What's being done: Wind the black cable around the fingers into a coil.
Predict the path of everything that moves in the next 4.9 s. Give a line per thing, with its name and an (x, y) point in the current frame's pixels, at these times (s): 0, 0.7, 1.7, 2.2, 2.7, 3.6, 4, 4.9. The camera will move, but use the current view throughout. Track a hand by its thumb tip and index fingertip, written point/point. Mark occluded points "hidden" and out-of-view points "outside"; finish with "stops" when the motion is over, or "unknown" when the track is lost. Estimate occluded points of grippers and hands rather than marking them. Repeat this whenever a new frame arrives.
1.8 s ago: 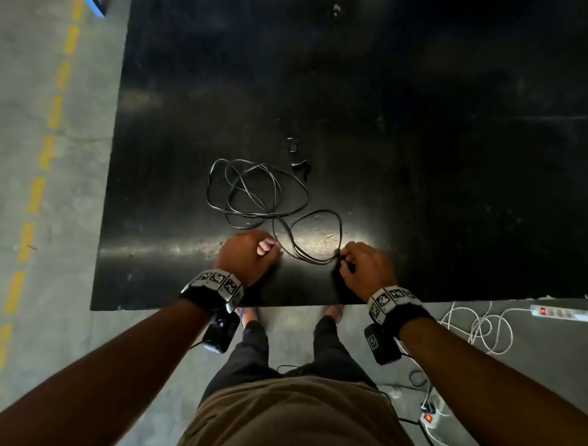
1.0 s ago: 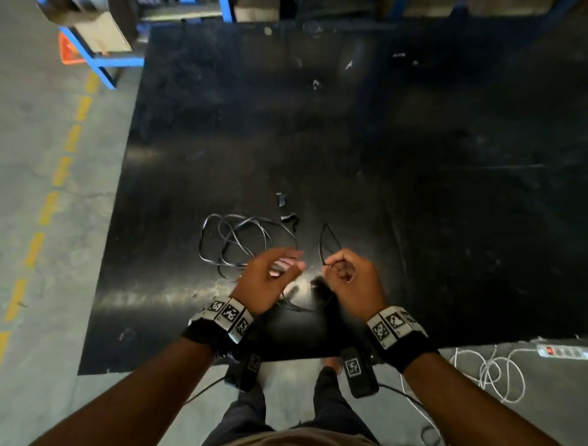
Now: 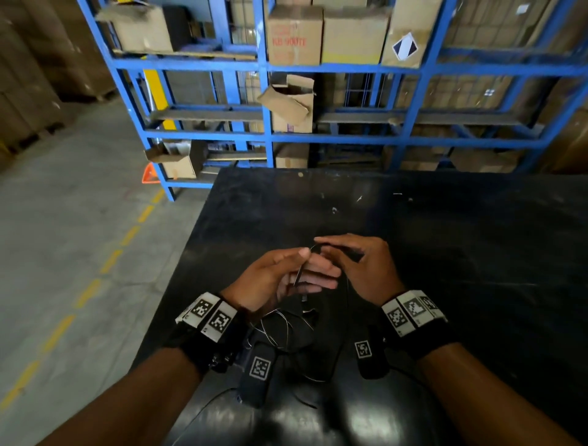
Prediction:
black cable: (299, 317) (287, 319) (289, 240) (232, 128) (277, 191) (245, 133) (262, 141) (231, 96)
left hand: (305, 250)/(328, 267) (213, 161)/(232, 145) (292, 213)/(320, 219) (200, 87)/(222, 67) (278, 187)/(289, 198) (231, 109)/(252, 101) (266, 142)/(270, 153) (197, 52)/(229, 40)
right hand: (328, 250)/(319, 238) (331, 287)/(319, 282) (326, 171)/(321, 171) (301, 211)/(287, 211) (311, 143)/(310, 154) (277, 201)/(274, 211) (294, 159)/(298, 164) (282, 149)/(266, 150)

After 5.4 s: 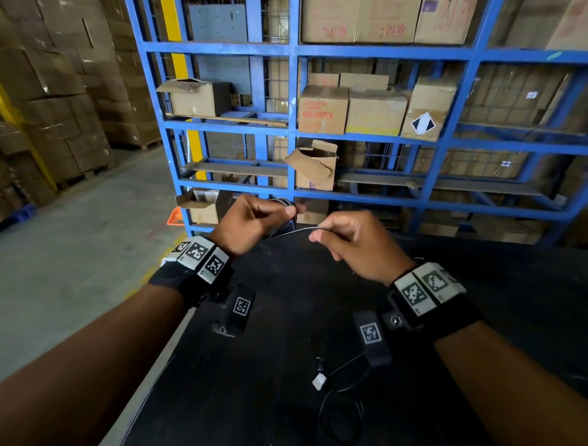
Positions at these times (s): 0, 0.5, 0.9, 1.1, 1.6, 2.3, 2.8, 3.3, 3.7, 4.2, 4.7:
black cable: (287, 219) (305, 240) (288, 170) (284, 160) (308, 173) (302, 99) (297, 163) (299, 146) (285, 123) (299, 179) (303, 119)
left hand: (293, 209)/(301, 227) (299, 216)/(325, 221) (272, 145)/(292, 139) (276, 134)/(292, 134) (317, 158)/(322, 168) (286, 70)/(311, 62) (304, 151)/(308, 160) (290, 114)/(318, 116) (274, 97)/(296, 96) (308, 155)/(318, 171) (288, 91)/(315, 88)
right hand: (316, 233)/(316, 239) (323, 210)/(316, 210) (312, 230)/(302, 227) (311, 222)/(304, 218) (333, 140)/(332, 137) (321, 164)/(308, 170) (327, 149)/(324, 152) (324, 148)/(313, 147) (308, 186)/(300, 195) (324, 144)/(324, 142) (315, 185)/(306, 186)

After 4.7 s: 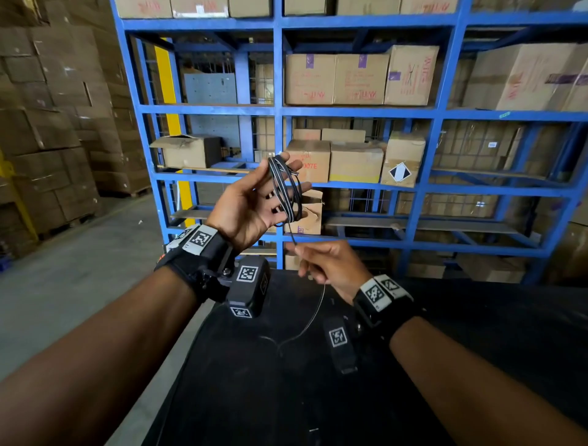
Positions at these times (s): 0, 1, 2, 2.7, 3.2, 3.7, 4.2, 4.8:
black cable: (286, 189) (295, 245) (302, 276) (301, 241) (304, 273) (309, 284) (311, 305) (317, 306)
left hand: (271, 167)/(295, 164) (290, 216)/(319, 225) (304, 250)/(321, 265) (297, 219)/(312, 226) (307, 246)/(314, 263) (314, 231)/(333, 280) (316, 241)/(325, 283) (312, 270)/(311, 277)
right hand: (299, 247)/(291, 248) (323, 221)/(320, 221) (329, 226)/(326, 220) (308, 276)/(303, 278) (303, 279)/(323, 278) (304, 289)/(311, 269) (306, 302)/(307, 290) (322, 288)/(320, 279)

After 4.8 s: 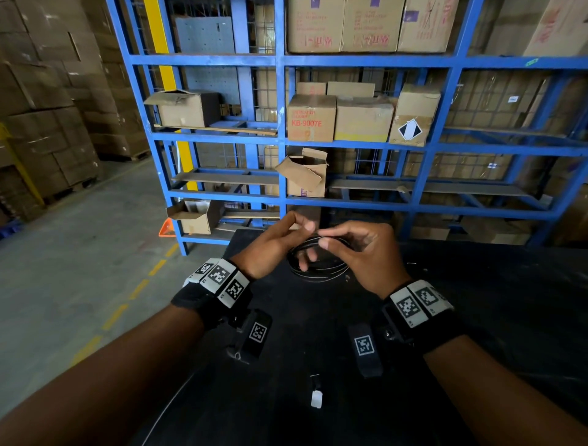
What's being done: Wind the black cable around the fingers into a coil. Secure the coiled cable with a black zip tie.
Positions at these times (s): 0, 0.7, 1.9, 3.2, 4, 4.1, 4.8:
black cable: (319, 259) (320, 269) (272, 382) (291, 326) (295, 325) (297, 326) (302, 339)
black strap tie: (315, 381) (315, 381) (315, 381) (300, 330) (296, 302) (296, 303) (308, 317)
left hand: (313, 223)/(312, 231) (310, 250)/(312, 247) (272, 364)/(264, 371) (281, 312)/(278, 317) (289, 313)/(285, 310) (291, 314)/(284, 306) (297, 322)/(299, 327)
right hand: (324, 241)/(322, 232) (327, 255)/(329, 244) (325, 385)/(324, 386) (300, 334)/(302, 328) (305, 320)/(309, 318) (308, 325)/(311, 320) (310, 334)/(311, 329)

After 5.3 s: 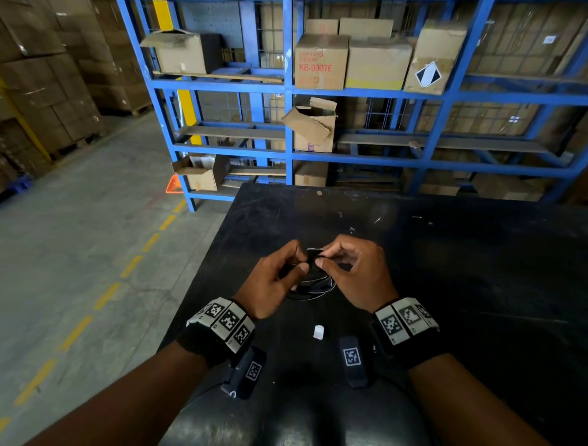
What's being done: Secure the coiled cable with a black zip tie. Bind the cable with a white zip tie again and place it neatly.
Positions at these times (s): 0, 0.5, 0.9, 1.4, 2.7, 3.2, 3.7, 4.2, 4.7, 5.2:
black cable: (310, 280) (310, 286) (308, 268) (313, 247) (322, 281) (282, 293) (275, 338) (276, 340) (284, 315) (291, 300)
black strap tie: (313, 257) (315, 259) (305, 238) (290, 224) (319, 306) (277, 317) (271, 361) (273, 362) hidden hidden
white and black strap tie: (319, 332) (319, 332) (319, 332) (319, 332) (319, 332) (319, 332) (319, 329) (312, 334) (300, 304) (305, 290)
left hand: (304, 264)/(300, 269) (304, 266)/(300, 272) (301, 248)/(297, 254) (292, 234)/(291, 239) (313, 259)/(315, 265) (272, 277)/(272, 282) (265, 323)/(265, 329) (269, 325)/(269, 332) (280, 299)/(281, 306) (299, 291)/(293, 299)
right hand: (320, 260)/(325, 260) (317, 266)/(319, 257) (319, 253)/(321, 240) (312, 257)/(313, 242) (326, 269)/(327, 254) (347, 298)/(341, 299) (333, 335)/(319, 321) (321, 336)/(312, 329) (309, 307)/(309, 298) (314, 293)/(313, 284)

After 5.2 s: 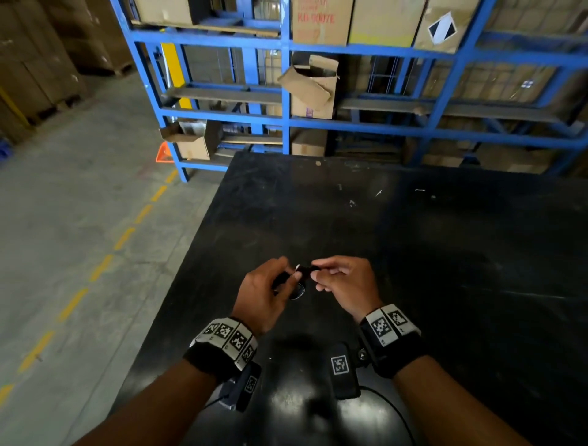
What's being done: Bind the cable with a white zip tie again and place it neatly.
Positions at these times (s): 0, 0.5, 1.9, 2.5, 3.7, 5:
black cable: (289, 282) (286, 273) (306, 249) (310, 250) (308, 277) (320, 278)
white and black strap tie: (304, 271) (304, 259) (315, 231) (319, 226) (321, 256) (347, 275)
left hand: (298, 273)/(291, 281) (288, 256)/(283, 265) (303, 237)/(300, 243) (307, 240)/(309, 235) (307, 255)/(309, 263) (292, 280)/(291, 276)
right hand: (314, 274)/(313, 264) (327, 279)/(322, 260) (321, 248)/(330, 248) (323, 251)/(337, 243) (323, 262)/(327, 258) (348, 279)/(354, 274)

